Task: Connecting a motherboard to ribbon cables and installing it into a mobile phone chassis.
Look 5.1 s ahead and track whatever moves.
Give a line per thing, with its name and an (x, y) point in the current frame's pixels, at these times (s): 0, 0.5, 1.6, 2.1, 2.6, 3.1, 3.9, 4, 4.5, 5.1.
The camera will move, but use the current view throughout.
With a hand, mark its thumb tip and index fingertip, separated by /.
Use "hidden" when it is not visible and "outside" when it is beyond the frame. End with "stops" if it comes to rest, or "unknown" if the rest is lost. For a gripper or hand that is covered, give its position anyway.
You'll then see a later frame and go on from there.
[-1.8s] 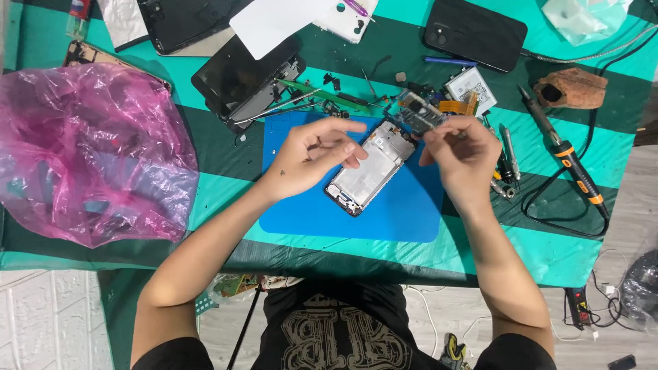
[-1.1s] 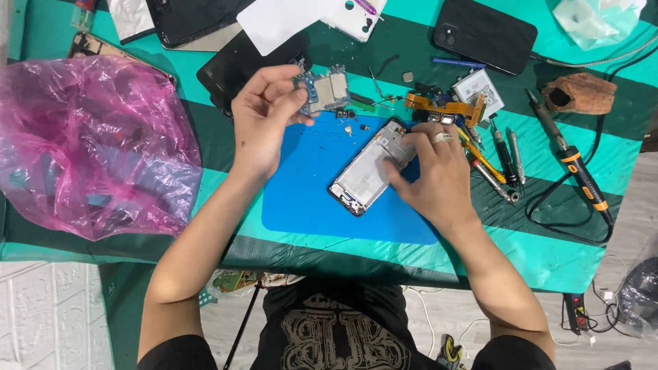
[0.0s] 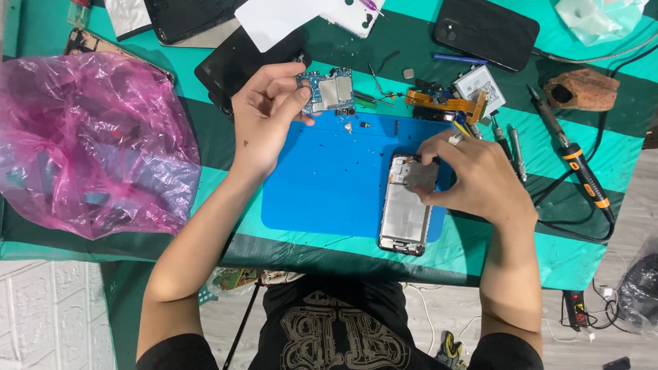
blue phone motherboard: (327, 91) (317, 79) (277, 52) (333, 94) (365, 117) (380, 135) (408, 136) (406, 136) (406, 141) (403, 142)
small black camera module: hidden hidden (415, 133) (470, 126) (464, 140) (418, 159) (439, 138) (438, 143) (419, 146) (408, 146)
left hand: (307, 91)/(304, 71) (298, 83)/(312, 89) (258, 64)/(265, 60) (315, 97)/(308, 66) (357, 141)/(352, 104) (370, 154)/(374, 116) (400, 150)/(402, 111) (398, 150)/(400, 110) (399, 156)/(404, 117) (403, 160)/(410, 123)
right hand: (419, 188)/(427, 162) (394, 173)/(407, 149) (409, 137)/(417, 130) (466, 129)/(477, 117) (451, 145)/(469, 134) (416, 161)/(420, 155) (434, 140)/(444, 131) (435, 144)/(446, 137) (419, 148)/(421, 144) (410, 147)/(411, 144)

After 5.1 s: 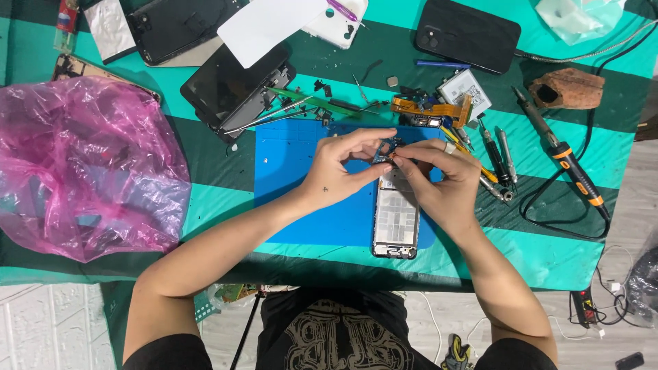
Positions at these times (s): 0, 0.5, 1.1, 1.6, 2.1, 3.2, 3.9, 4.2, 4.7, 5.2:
blue phone motherboard: (389, 150) (390, 151) (392, 149) (391, 147) (400, 150) (397, 162) (397, 174) stops
left hand: (389, 167)/(394, 131) (389, 159)/(399, 131) (386, 161)/(394, 127) (383, 156)/(391, 128) (380, 150)/(385, 124) (386, 160)/(387, 133) (386, 159)/(395, 151) (385, 155)/(390, 154) (386, 156)/(394, 148) (379, 156)/(388, 143)
right hand: (396, 155)/(396, 152) (395, 153)/(394, 152) (396, 152)/(395, 150) (394, 153)/(393, 150) (413, 146)/(434, 126) (390, 161)/(406, 136) (395, 166)/(407, 133) (408, 153)/(410, 139) (396, 164)/(406, 141) (398, 165)/(412, 137)

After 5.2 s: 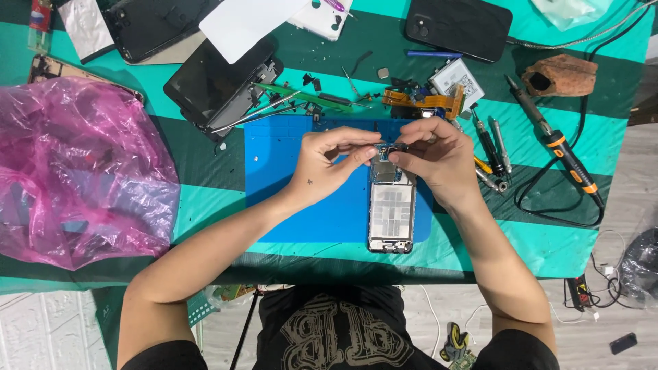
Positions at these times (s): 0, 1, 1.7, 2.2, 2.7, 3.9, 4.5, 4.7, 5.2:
blue phone motherboard: (389, 164) (393, 160) (395, 165) (394, 165) (390, 168) (391, 161) (350, 111) (334, 102) (313, 92)
small black camera module: (391, 148) (383, 156) (387, 162) (387, 160) (385, 161) (388, 152) (332, 104) hidden hidden
left hand: (371, 149)/(380, 136) (379, 160)/(380, 144) (378, 158)/(385, 152) (376, 158)/(384, 152) (374, 157)/(382, 153) (371, 150)/(376, 142) (327, 113)/(323, 92) (315, 114)/(314, 80) (301, 111)/(297, 74)
right hand: (392, 158)/(404, 129) (386, 170)/(403, 129) (382, 173)/(399, 134) (382, 171)/(394, 129) (383, 172)/(393, 128) (390, 160)/(405, 117) (429, 126)/(425, 122) (418, 131)/(413, 127) (397, 134)/(394, 133)

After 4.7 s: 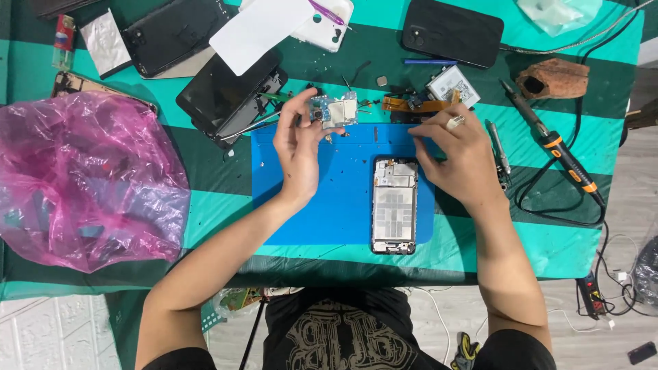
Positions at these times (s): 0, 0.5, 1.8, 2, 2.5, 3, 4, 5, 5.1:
blue phone motherboard: (334, 110) (314, 101) (329, 110) (330, 111) (355, 130) (360, 135) (357, 140) stops
tiny component with ribbon connector: hidden hidden hidden hidden (401, 136) (389, 139) (373, 144) (386, 136) (386, 137)
left hand: (317, 121)/(315, 89) (303, 119)/(300, 85) (317, 129)/(321, 98) (319, 129)/(323, 99) (339, 132)/(354, 110) (345, 138)/(367, 131) (365, 142)/(370, 139) (360, 141)/(361, 144) (367, 148)/(365, 138)
right hand: (415, 136)/(410, 132) (395, 139)/(392, 138) (398, 129)/(388, 118) (406, 137)/(395, 129) (403, 136)/(399, 131) (391, 141)/(393, 133) (373, 148)/(377, 145) (385, 140)/(389, 136) (386, 140)/(390, 134)

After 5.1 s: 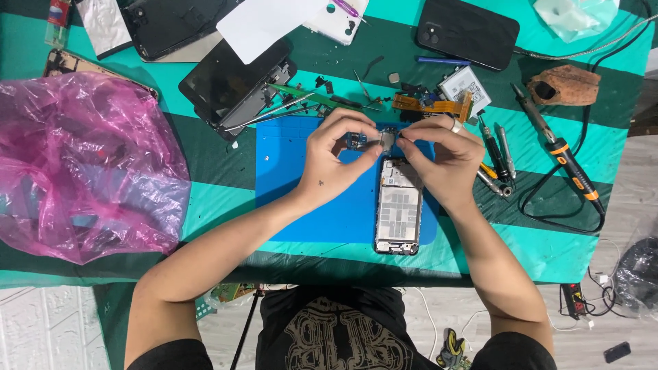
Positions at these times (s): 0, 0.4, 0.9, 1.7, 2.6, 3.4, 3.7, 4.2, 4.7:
tiny component with ribbon connector: (399, 136) (400, 135) (401, 135) (418, 124) (396, 146) (404, 143) (402, 141) (388, 142) (387, 143)
left hand: (379, 146)/(378, 136) (365, 141)/(378, 109) (372, 143)/(366, 104) (375, 143)/(376, 117) (366, 131)/(368, 120) (373, 144)/(384, 139) (374, 141)/(383, 139) (377, 143)/(386, 142) (380, 146)/(382, 145)
right hand: (398, 139)/(403, 133) (398, 138)/(404, 132) (398, 138)/(403, 134) (422, 123)/(422, 116) (394, 147)/(397, 135) (401, 146)/(409, 145) (404, 142)/(407, 150) (392, 145)/(391, 153) (390, 146)/(389, 154)

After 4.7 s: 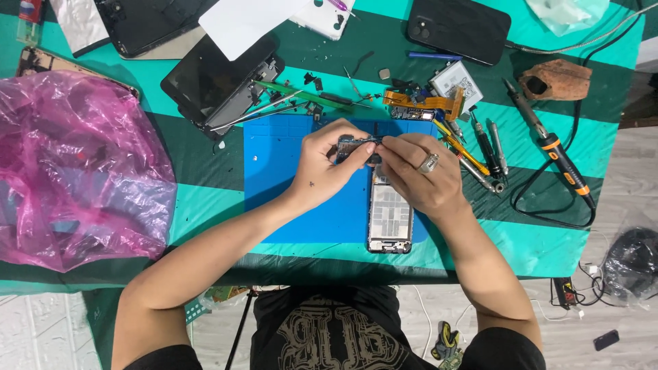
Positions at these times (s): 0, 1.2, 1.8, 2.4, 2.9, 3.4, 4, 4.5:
blue phone motherboard: (360, 150) (356, 163) (357, 168) (360, 173) (362, 176) (359, 175) (358, 167) (362, 158)
left hand: (371, 145)/(372, 144) (366, 157)/(365, 162) (368, 163)/(364, 167) (371, 168)/(364, 175) (373, 172)/(370, 173) (369, 168)/(365, 175) (366, 160)/(362, 167) (368, 153)/(366, 154)
right hand: (381, 145)/(379, 153) (370, 168)/(377, 161) (366, 171)/(375, 167) (367, 174)/(379, 173) (369, 175)/(382, 175) (364, 178)/(377, 176) (368, 169)/(378, 164) (375, 158)/(383, 155)

